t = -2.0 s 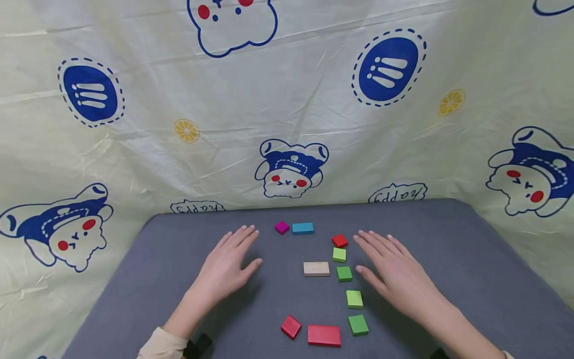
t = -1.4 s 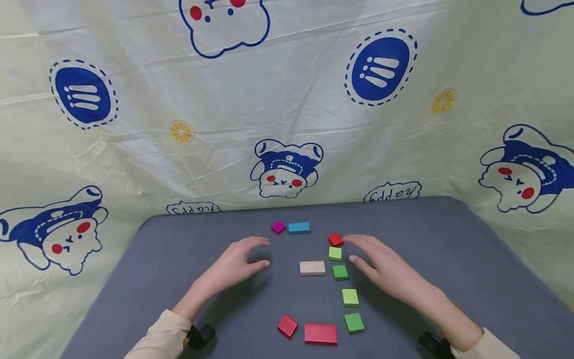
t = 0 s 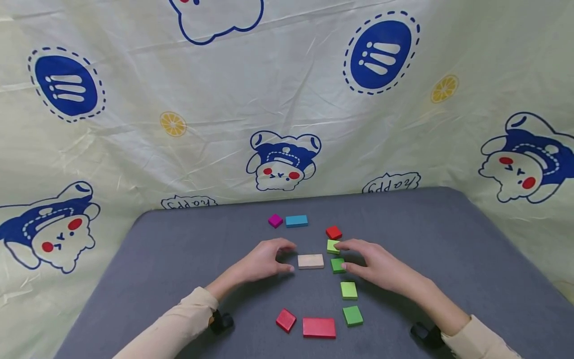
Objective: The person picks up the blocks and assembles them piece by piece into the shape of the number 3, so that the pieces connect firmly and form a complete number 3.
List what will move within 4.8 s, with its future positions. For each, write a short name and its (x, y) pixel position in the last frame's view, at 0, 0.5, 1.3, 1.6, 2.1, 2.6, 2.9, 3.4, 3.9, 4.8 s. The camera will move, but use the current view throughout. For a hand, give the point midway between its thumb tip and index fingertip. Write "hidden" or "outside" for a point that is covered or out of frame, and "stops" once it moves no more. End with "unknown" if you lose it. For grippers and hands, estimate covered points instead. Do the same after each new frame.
natural wood rectangular block: (310, 261) (311, 261) (308, 261) (297, 261) (288, 264) stops
green square block: (338, 265) (338, 265) (338, 265) (338, 265) (338, 265) (338, 265) (338, 265) (334, 263) (318, 261) (307, 261)
left hand: (305, 256) (317, 259) (313, 261) (303, 261) (294, 263) stops
right hand: (347, 255) (348, 260) (350, 260) (348, 259) (348, 260) (349, 261) (350, 262) (346, 262) (330, 260) (319, 260)

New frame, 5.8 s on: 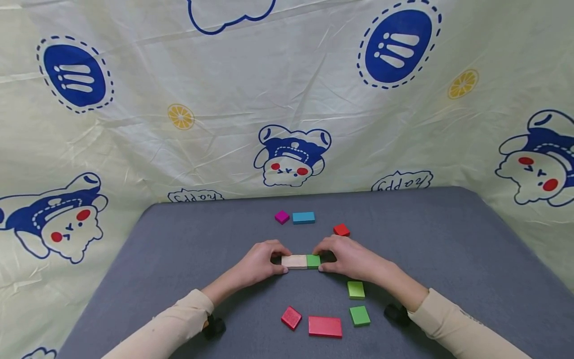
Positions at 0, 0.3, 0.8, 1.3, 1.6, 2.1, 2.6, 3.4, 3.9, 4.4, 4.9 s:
lime square block: hidden hidden (339, 244) (340, 244) (340, 244) (340, 245) (338, 245) (323, 245) (317, 247) stops
right hand: (325, 260) (326, 259) (342, 246) (352, 244) (355, 244) (352, 246) (350, 247) (334, 246) (329, 247) stops

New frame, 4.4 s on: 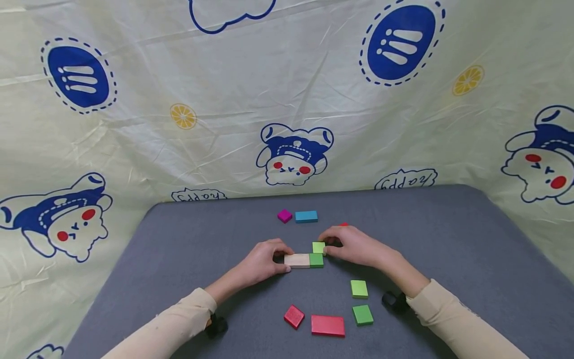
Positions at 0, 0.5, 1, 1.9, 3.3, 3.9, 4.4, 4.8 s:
right hand: (331, 245) (329, 245) (327, 245) (328, 242) (360, 271) (369, 287) stops

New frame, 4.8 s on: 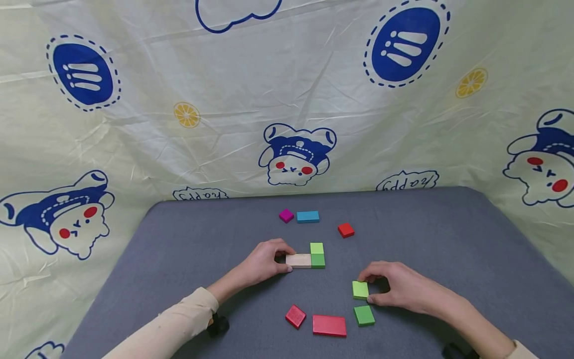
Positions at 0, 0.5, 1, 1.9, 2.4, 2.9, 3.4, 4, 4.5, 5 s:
lime square block: (360, 289) (348, 285) (335, 281) (321, 277) (319, 275) stops
right hand: (370, 289) (360, 285) (346, 281) (332, 277) (331, 276) (330, 276) (329, 275) (338, 274) (351, 286) (366, 303)

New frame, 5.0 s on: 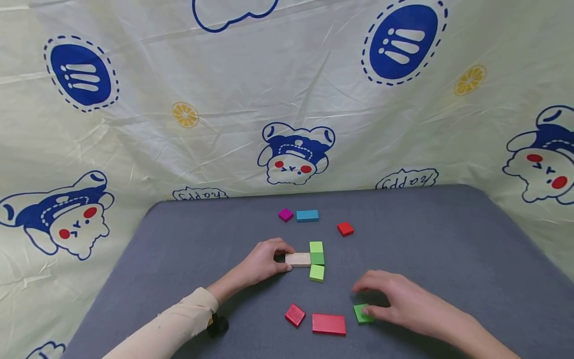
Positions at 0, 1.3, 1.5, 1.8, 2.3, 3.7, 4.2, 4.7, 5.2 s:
green square block: (362, 314) (355, 305) (346, 301) (338, 299) (321, 293) (306, 288) (309, 290) (312, 290) (314, 288)
right hand: (365, 301) (365, 305) (358, 301) (349, 298) (333, 294) (320, 288) (321, 290) stops

